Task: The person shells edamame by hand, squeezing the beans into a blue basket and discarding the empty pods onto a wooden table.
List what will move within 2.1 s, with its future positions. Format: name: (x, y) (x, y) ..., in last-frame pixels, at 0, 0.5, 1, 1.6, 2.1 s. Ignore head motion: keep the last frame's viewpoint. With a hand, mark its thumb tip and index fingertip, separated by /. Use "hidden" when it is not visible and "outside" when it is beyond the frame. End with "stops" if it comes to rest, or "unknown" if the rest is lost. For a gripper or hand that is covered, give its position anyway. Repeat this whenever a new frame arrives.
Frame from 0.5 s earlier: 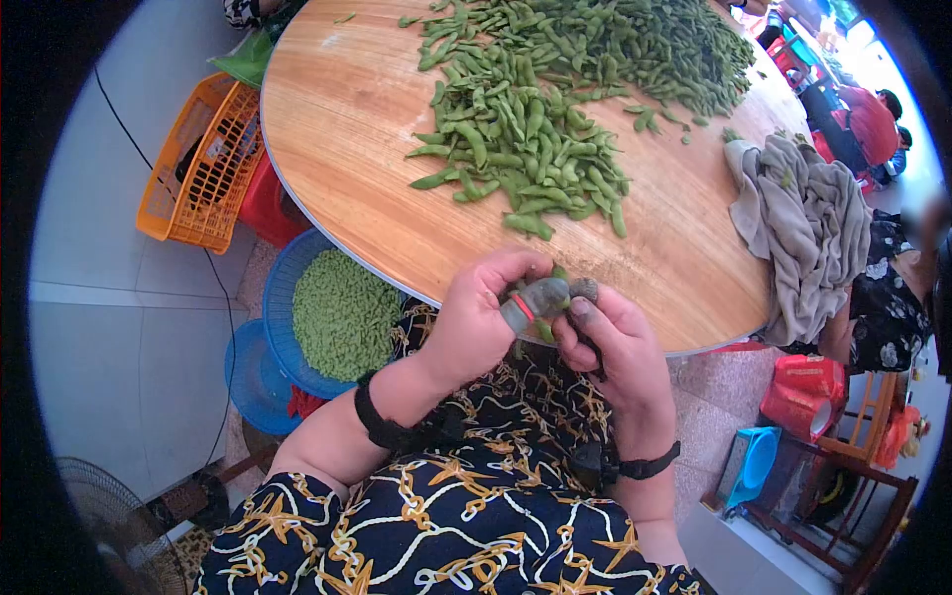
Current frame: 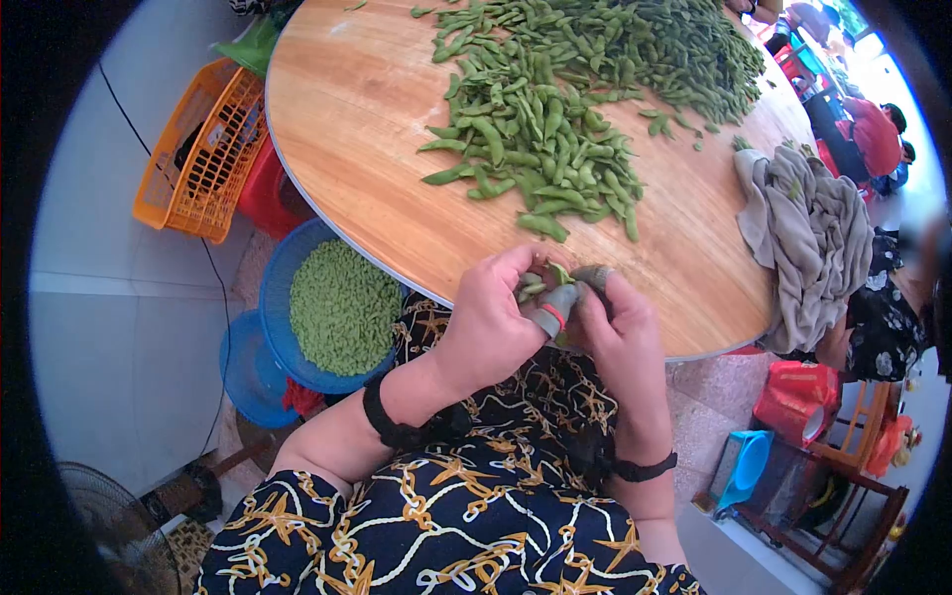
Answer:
green edamame pod: (558, 275) (546, 325) hidden hidden hidden
green edamame pod: (541, 226) (546, 232) (565, 332) (530, 325) (541, 320)
handful of shelled green beans: (528, 289) (491, 275) hidden hidden hidden
left hand: (574, 302)/(570, 278) (532, 269)/(525, 218) (542, 323)/(578, 308) (515, 312)/(522, 303) (443, 351)/(453, 336)
right hand: (578, 294)/(577, 296) (572, 248)/(581, 240) (584, 297)/(578, 300) (550, 330)/(555, 330) (566, 256)/(582, 247)

